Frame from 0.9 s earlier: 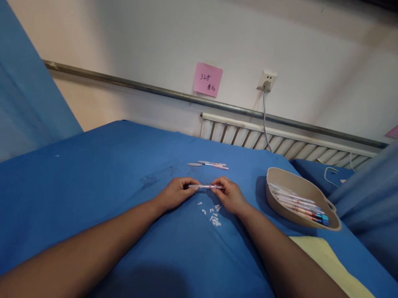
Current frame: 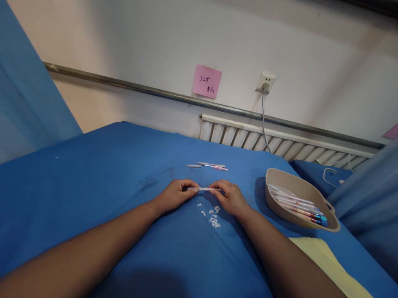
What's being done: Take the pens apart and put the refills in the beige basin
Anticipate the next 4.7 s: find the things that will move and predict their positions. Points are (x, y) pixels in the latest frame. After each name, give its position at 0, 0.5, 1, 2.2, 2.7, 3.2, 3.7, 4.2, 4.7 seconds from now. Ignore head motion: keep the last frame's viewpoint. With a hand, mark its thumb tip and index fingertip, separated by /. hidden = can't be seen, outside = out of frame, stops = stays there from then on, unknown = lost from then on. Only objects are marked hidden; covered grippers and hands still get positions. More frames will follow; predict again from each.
white pen with translucent front barrel: (201, 189) (199, 188) (201, 186) (202, 188) (208, 178) (294, 196) hidden hidden hidden
pink patterned rear pen barrel: (215, 190) (212, 191) (214, 190) (215, 190) (221, 184) hidden hidden hidden hidden
translucent grey front pen barrel: (194, 166) (194, 166) (194, 166) (194, 166) (194, 166) (194, 166) (194, 166) (199, 173) (198, 189)
white pen refill with dark tip: (211, 166) (211, 166) (211, 166) (211, 166) (211, 166) (211, 166) (211, 166) (206, 176) (207, 194)
left hand: (199, 190)/(202, 192) (199, 190)/(200, 180) (198, 184)/(197, 183) (199, 185)/(196, 188) (196, 181)/(196, 176) (198, 184)/(197, 181) (190, 171)/(193, 165) (200, 174)/(202, 170) (193, 194)/(200, 186)
right hand: (211, 191)/(208, 190) (211, 192)/(208, 193) (212, 190)/(210, 191) (212, 190)/(210, 190) (221, 184)/(218, 183) (308, 199)/(306, 200) (218, 179)/(216, 170) (209, 177)/(208, 173) (216, 195)/(214, 187)

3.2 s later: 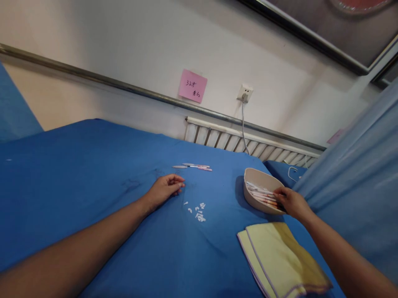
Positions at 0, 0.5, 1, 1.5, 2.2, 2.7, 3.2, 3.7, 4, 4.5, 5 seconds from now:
translucent grey front pen barrel: (180, 166) (180, 166) (185, 176) (184, 191) (176, 188) (176, 188) (176, 188) (179, 188) (182, 186) (182, 186) (184, 191)
white pen refill with dark tip: (196, 166) (196, 166) (192, 178) (193, 195) (199, 193) stops
translucent grey front pen barrel: (188, 164) (188, 164) hidden hidden (180, 166) (188, 196) (183, 199) (183, 199) (183, 199) (184, 199) (185, 194)
left hand: (185, 185)/(184, 182) (176, 174)/(179, 168) (186, 176)/(188, 173) (179, 195)/(186, 187) (181, 168)/(183, 163) (187, 197)/(188, 194) (172, 186)/(174, 182) (179, 191)/(181, 188) (183, 201)/(185, 198) (184, 201)/(184, 201) (184, 194)/(184, 194)
right hand: (275, 194)/(274, 195) (203, 180)/(201, 172) (195, 178)/(194, 175) (202, 195)/(200, 188) (216, 187)/(214, 183) (219, 186)/(218, 183) (220, 186)/(219, 183) (205, 196)/(203, 196) (203, 197)/(203, 199) (206, 197)/(205, 200) (209, 198)/(205, 197)

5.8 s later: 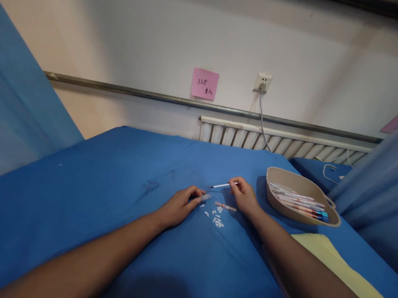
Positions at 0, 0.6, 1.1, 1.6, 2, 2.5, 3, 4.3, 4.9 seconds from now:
translucent grey front pen barrel: (205, 197) (201, 190) (197, 193) (198, 196) (201, 195) (194, 185) (197, 187) (200, 192) (201, 197)
white pen refill with dark tip: (223, 185) (223, 185) (211, 192) (209, 197) (210, 196) (205, 178) (208, 182) (211, 190) (210, 197)
pink patterned rear pen barrel: (226, 206) (226, 206) (226, 206) (224, 206) (223, 206) (223, 206) (225, 190) (227, 189) (221, 197)
left hand: (203, 199)/(204, 200) (201, 193)/(199, 194) (199, 197)/(200, 193) (201, 200)/(203, 196) (202, 197)/(207, 198) (197, 186)/(197, 186) (198, 189)/(198, 188) (200, 193)/(200, 194) (202, 198)/(203, 200)
right hand: (231, 182)/(229, 184) (232, 181)/(231, 184) (223, 189)/(220, 191) (218, 198)/(211, 196) (218, 198)/(212, 195) (224, 209)/(223, 202) (227, 194)/(224, 192) (227, 190)/(222, 190) (219, 198)/(215, 197)

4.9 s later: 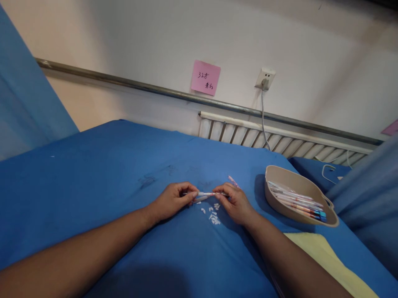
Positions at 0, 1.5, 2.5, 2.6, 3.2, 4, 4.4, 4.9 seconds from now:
translucent grey front pen barrel: (198, 194) (201, 193) (200, 194) (203, 184) hidden hidden hidden hidden
translucent grey front pen barrel: (201, 199) (201, 199) (201, 199) (201, 199) (202, 197) (201, 192) stops
pink patterned rear pen barrel: (234, 182) (234, 182) (234, 182) (234, 182) (234, 182) (216, 186) (217, 185) (215, 189)
left hand: (199, 195)/(200, 197) (199, 196)/(198, 195) (199, 198)/(200, 183) (198, 195)/(199, 180) (203, 201)/(202, 198) (201, 194)/(203, 194) stops
right hand: (217, 196)/(212, 194) (215, 197)/(211, 196) (217, 197)/(214, 195) (224, 191)/(221, 189) (275, 182)/(274, 178) (215, 185)/(220, 181) (215, 186)/(220, 184) (213, 188)/(218, 187)

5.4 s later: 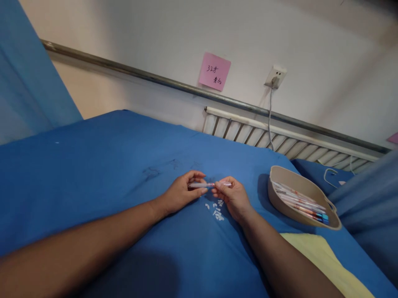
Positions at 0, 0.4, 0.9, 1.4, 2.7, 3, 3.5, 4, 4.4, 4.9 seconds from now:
left hand: (206, 188)/(205, 181) (207, 191)/(205, 181) (204, 182)/(203, 180) (205, 184)/(202, 185) (203, 185)/(202, 183) (199, 185)/(199, 184) (199, 184)/(199, 182) (200, 187)/(199, 186) (201, 188)/(201, 188) (231, 135)/(226, 95)
right hand: (217, 184)/(221, 185) (214, 184)/(218, 186) (215, 183)/(219, 184) (213, 183)/(218, 184) (299, 193)/(297, 190) (276, 204)/(271, 204) (233, 218)/(230, 218) (236, 225)/(232, 226) (234, 222)/(231, 223) (319, 132)/(391, 95)

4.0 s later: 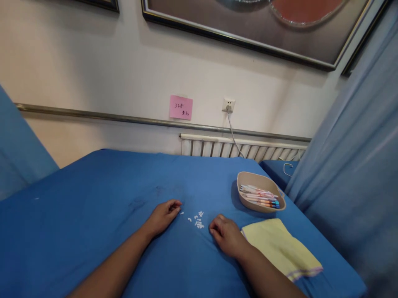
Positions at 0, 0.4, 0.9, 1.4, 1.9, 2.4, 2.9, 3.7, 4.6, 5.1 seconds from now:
beige plastic basin: (261, 192) (261, 192) (261, 192) (261, 192) (261, 192) (261, 192) (260, 191) (192, 182) (196, 182) (186, 175)
bunch of patterned pens: (259, 196) (259, 196) (259, 196) (259, 196) (259, 196) (259, 196) (259, 197) (191, 184) (185, 196) (183, 206)
left hand: (181, 208)/(182, 207) (182, 208)/(184, 208) (188, 170)/(180, 148) (172, 161)/(141, 140) (173, 161)/(141, 138) (188, 172)/(186, 159) (205, 221)/(207, 210) (177, 188)/(177, 183) (174, 187)/(178, 185) (164, 184)/(164, 173)
right hand: (214, 231)/(211, 233) (212, 229)/(211, 230) (229, 161)/(249, 142) (234, 163)/(256, 143) (234, 165)/(253, 143) (251, 178)/(249, 170) (274, 194)/(273, 196) (214, 180)/(213, 180) (190, 195)/(194, 186) (188, 201)/(191, 195)

